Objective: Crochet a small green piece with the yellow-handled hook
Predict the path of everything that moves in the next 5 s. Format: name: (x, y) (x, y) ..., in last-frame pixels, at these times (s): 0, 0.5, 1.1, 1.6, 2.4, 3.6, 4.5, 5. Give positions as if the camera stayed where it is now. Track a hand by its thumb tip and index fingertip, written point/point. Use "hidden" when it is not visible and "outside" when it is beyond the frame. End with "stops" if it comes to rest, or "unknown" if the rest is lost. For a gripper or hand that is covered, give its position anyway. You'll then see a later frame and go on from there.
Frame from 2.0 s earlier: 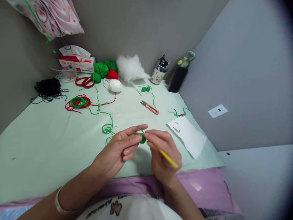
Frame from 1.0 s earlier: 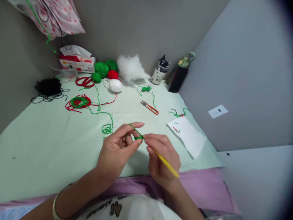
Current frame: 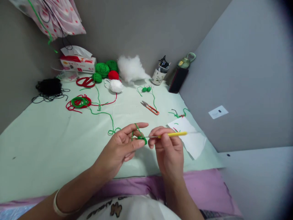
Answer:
yellow-handled crochet hook: (174, 134) (181, 149) (179, 139) (180, 142) (181, 143) (177, 138) (181, 144) (157, 172)
left hand: (148, 140)/(148, 126) (146, 133)/(146, 124) (143, 133)/(142, 121) (144, 134)/(142, 133) (145, 135)/(142, 133) (146, 136)/(146, 124) (143, 138)/(144, 126) (147, 138)/(145, 122)
right hand: (162, 133)/(154, 135) (156, 138)/(150, 135) (166, 133)/(159, 134) (162, 135)/(156, 135) (163, 136)/(156, 135) (162, 135)/(155, 135) (161, 139)/(152, 141) (147, 147)/(140, 142)

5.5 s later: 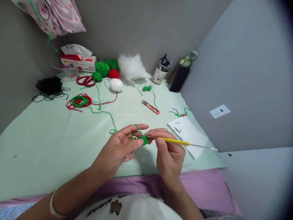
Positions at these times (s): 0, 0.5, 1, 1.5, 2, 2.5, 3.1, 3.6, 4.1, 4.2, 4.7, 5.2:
yellow-handled crochet hook: (176, 142) (177, 138) (176, 140) (183, 152) (183, 147) (172, 179) (176, 162) (155, 168) (175, 137) (174, 134) (182, 147) (159, 169)
small green crochet piece: (144, 140) (141, 139) (143, 141) (142, 139) (138, 139) (139, 142) (141, 139) (139, 136) (143, 137) (143, 138) (137, 137) (141, 137)
left hand: (148, 138)/(149, 127) (145, 137)/(145, 124) (148, 140)/(144, 119) (146, 136)/(144, 120) (141, 139)/(142, 122) (141, 141)/(145, 128) (145, 136)/(145, 124) (147, 136)/(145, 122) (145, 134)/(147, 125) (145, 135)/(146, 126) (140, 137)/(142, 127) (144, 135)/(145, 125)
right hand: (155, 136)/(148, 136) (162, 135)/(155, 135) (160, 136)/(153, 135) (161, 141)/(153, 140) (161, 142)/(152, 142) (150, 156)/(144, 148) (155, 145)/(147, 141) (146, 144)/(140, 137) (157, 133)/(151, 133) (161, 132)/(153, 134) (160, 141)/(151, 141) (148, 145)/(141, 140)

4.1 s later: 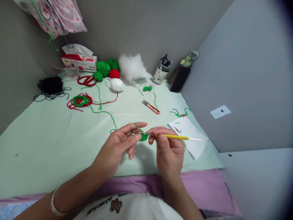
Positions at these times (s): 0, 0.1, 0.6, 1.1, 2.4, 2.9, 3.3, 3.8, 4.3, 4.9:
yellow-handled crochet hook: (175, 137) (175, 134) (182, 147) (159, 168) (176, 136) (180, 143) (158, 161) (172, 132) (152, 166) (156, 164)
small green crochet piece: (143, 137) (143, 138) (138, 136) (141, 136) (139, 138) (138, 133) (139, 135) (142, 137) (139, 137) (139, 135)
right hand: (158, 133)/(151, 133) (162, 132)/(154, 134) (161, 141)/(152, 140) (149, 144)/(141, 140) (162, 134)/(153, 135) (159, 136)/(150, 135) (148, 140)/(142, 135) (159, 131)/(150, 132) (146, 144)/(138, 139) (148, 142)/(140, 137)

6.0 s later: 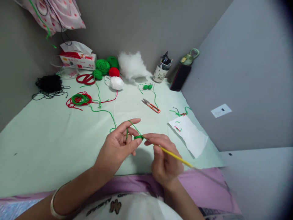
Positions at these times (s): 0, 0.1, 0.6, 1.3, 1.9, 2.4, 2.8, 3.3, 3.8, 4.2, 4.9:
yellow-handled crochet hook: (177, 157) (183, 150) (181, 144) (181, 143) (176, 157) (153, 168) (172, 141) (177, 151) (174, 143) (169, 153) (174, 134)
left hand: (144, 137)/(141, 121) (144, 137)/(142, 122) (143, 136)/(143, 125) (142, 136)/(142, 125) (143, 134)/(144, 125) (145, 134)/(146, 124) (143, 135)/(145, 125) (141, 138)/(142, 126) (144, 136)/(145, 124) (142, 132)/(146, 125) (140, 137)/(143, 127)
right hand: (156, 146)/(149, 140) (160, 143)/(152, 140) (164, 138)/(154, 138) (162, 139)/(153, 138) (154, 143)/(146, 139) (147, 144)/(139, 138) (155, 134)/(149, 134) (154, 142)/(145, 139) (156, 136)/(148, 136) (152, 139)/(146, 135) (162, 133)/(152, 135)

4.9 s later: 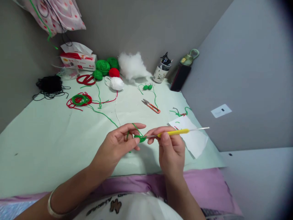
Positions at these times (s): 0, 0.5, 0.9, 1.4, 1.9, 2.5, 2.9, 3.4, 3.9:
yellow-handled crochet hook: (176, 133) (187, 160) (224, 174) (223, 156) (190, 160) (184, 129) (190, 143) (191, 144) (185, 135)
small green crochet piece: (140, 139) (140, 135) (150, 139) (159, 143) (149, 138) (147, 140) (141, 139) (143, 139) (144, 139)
left hand: (141, 136)/(144, 127) (146, 137)/(148, 126) (164, 141)/(159, 121) (165, 136)/(161, 120) (155, 133)/(155, 124) (149, 134)/(151, 125) (147, 139)/(149, 127) (147, 134)/(148, 122) (148, 137)/(149, 124)
right hand: (163, 132)/(154, 134) (159, 147)/(152, 144) (174, 151)/(163, 146) (185, 142)/(174, 145) (163, 141)/(156, 137) (169, 127)/(160, 133) (163, 137)/(153, 139) (165, 137)/(156, 139) (165, 133)/(156, 138)

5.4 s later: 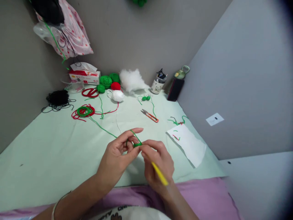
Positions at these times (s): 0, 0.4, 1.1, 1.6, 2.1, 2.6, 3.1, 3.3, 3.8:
yellow-handled crochet hook: (160, 174) (171, 147) (168, 146) (171, 139) (176, 162) (168, 166) (156, 172) (179, 145) (171, 139)
small green crochet piece: (138, 145) (141, 145) (141, 146) (140, 145) (141, 145) (143, 150) (141, 151) (140, 143) (143, 147)
left hand: (143, 144)/(142, 131) (144, 141)/(144, 129) (146, 144)/(146, 133) (142, 144)/(144, 135) (144, 142)/(146, 134) stops
right hand: (147, 152)/(137, 148) (154, 142)/(147, 143) (153, 141)/(149, 141) (158, 138)/(150, 142) (155, 149)/(147, 146) (150, 150)/(144, 146) (148, 149)/(140, 144) (160, 141)/(153, 142) (159, 138)/(152, 142)

